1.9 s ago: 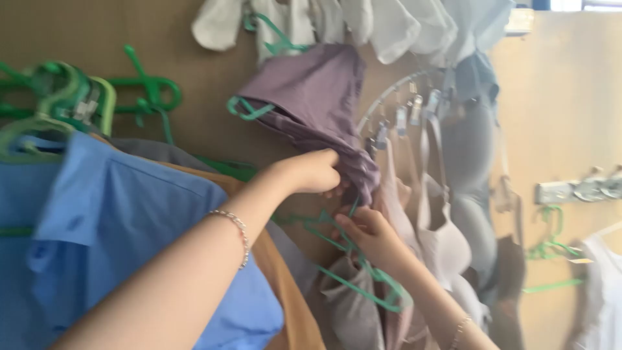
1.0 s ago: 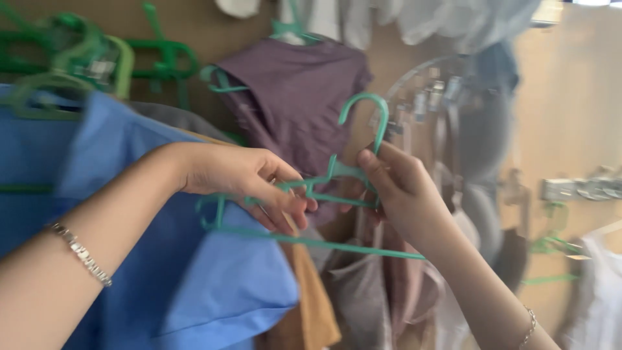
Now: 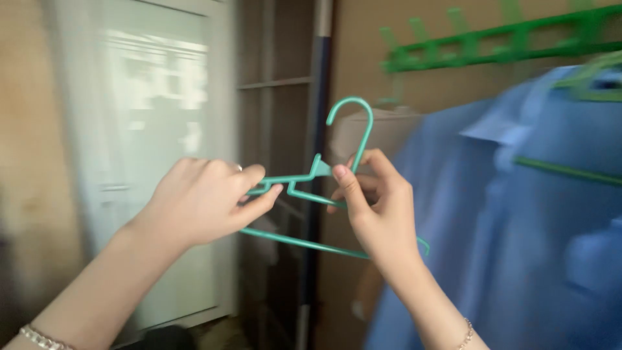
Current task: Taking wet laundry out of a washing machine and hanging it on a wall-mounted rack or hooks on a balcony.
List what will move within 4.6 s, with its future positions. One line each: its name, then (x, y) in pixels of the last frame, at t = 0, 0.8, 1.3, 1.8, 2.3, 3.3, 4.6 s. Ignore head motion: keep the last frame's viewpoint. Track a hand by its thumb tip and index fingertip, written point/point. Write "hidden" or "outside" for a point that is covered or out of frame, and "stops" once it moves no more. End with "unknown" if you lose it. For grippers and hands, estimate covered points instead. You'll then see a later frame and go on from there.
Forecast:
teal plastic hanger: (321, 194) (29, 287) outside hidden hidden hidden hidden
left hand: (269, 187)/(240, 191) outside unknown
right hand: (337, 173)/(343, 175) (41, 248)/(49, 249) outside outside unknown

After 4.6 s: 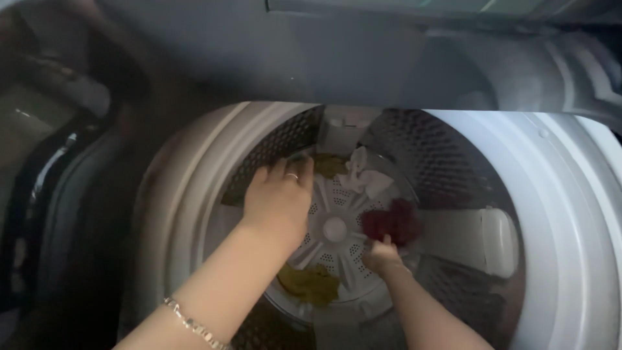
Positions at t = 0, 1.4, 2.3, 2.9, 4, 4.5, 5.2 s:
red underwear: (391, 224) (344, 260) outside outside hidden hidden outside
left hand: (294, 208)/(306, 158) (291, 238)/(305, 198) unknown
right hand: (362, 255)/(374, 243) (373, 242)/(368, 250) unknown

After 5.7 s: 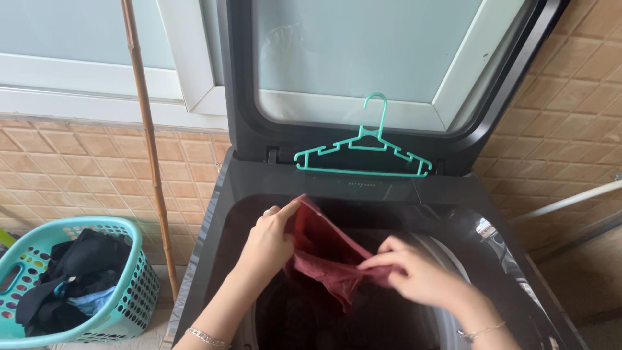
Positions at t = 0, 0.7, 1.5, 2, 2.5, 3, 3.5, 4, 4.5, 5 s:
teal plastic hanger: (365, 149) (365, 149) (346, 155) (385, 159) (358, 212) (360, 237) (355, 252) (366, 253) (367, 234) (350, 250)
red underwear: (330, 262) (342, 253) (295, 229) (302, 252) (313, 259) (323, 257) (339, 281) (356, 286) (346, 271) (330, 284)
left hand: (278, 239)/(299, 202) (280, 240)/(295, 210) (272, 232)/(287, 195) (287, 233)/(305, 198) (275, 212)/(294, 183) (256, 224)/(286, 202) (307, 241)/(318, 231) (318, 262)/(302, 260) (313, 236)/(307, 232) (300, 243)/(297, 239)
right hand: (400, 275)/(364, 269) (406, 220)/(419, 247) (359, 161)/(362, 138) (402, 184)/(411, 174) (369, 227)/(371, 221) (375, 239)/(360, 223) (378, 246)/(348, 226) (374, 241)/(352, 224) (355, 232)/(365, 221) (377, 232)/(380, 239)

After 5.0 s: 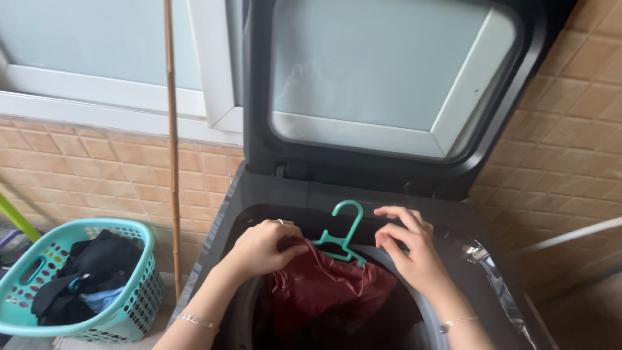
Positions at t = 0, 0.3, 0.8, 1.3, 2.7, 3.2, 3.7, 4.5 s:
teal plastic hanger: (336, 245) (338, 242) (356, 221) (325, 201) outside outside hidden hidden
red underwear: (326, 290) (329, 289) (352, 274) (308, 267) outside outside hidden hidden
left hand: (301, 249)/(298, 246) (302, 247)/(301, 244) (316, 240)/(311, 233) (254, 238)/(257, 213) outside outside unknown
right hand: (372, 243)/(375, 251) (361, 296)/(373, 284) (389, 237)/(377, 228) (338, 217)/(330, 219) outside outside unknown

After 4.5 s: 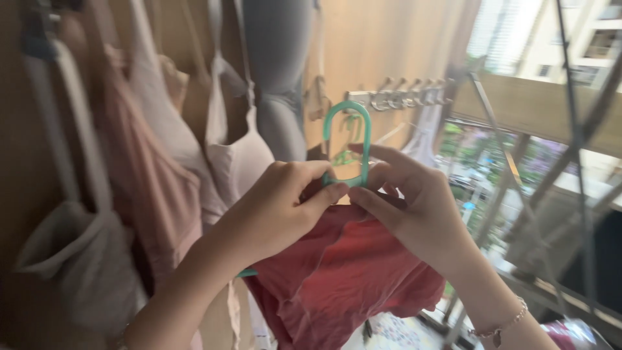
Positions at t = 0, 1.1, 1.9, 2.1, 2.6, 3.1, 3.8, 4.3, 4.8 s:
teal plastic hanger: (345, 178) outside outside outside outside outside outside outside outside
red underwear: (340, 272) (141, 22) outside outside outside outside outside outside outside
left hand: (343, 193)/(330, 205) outside unknown
right hand: (358, 199)/(357, 142) outside outside outside outside outside outside outside outside

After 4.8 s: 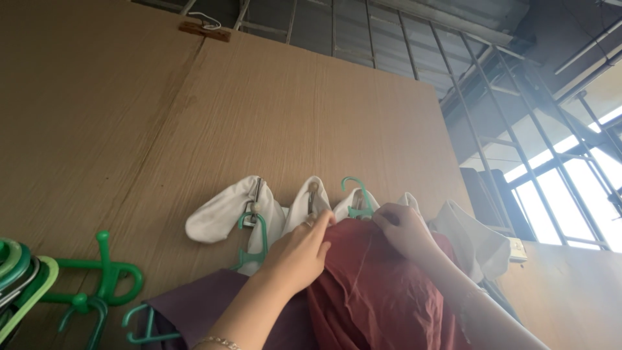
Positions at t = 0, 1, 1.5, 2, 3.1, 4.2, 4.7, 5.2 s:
teal plastic hanger: (360, 209) (371, 233) (366, 230) (360, 226) (367, 217) outside outside outside
red underwear: (379, 287) (381, 295) (390, 302) (385, 302) (397, 318) hidden hidden outside
left hand: (323, 245)/(330, 224) (307, 270)/(316, 256) (289, 268)/(303, 257) (293, 266)/(300, 250) (308, 246)/(313, 253) outside unknown
right hand: (381, 219)/(375, 222) (392, 247)/(388, 240) (447, 258)/(437, 246) (436, 252)/(431, 251) (455, 257)/(451, 254) outside outside outside

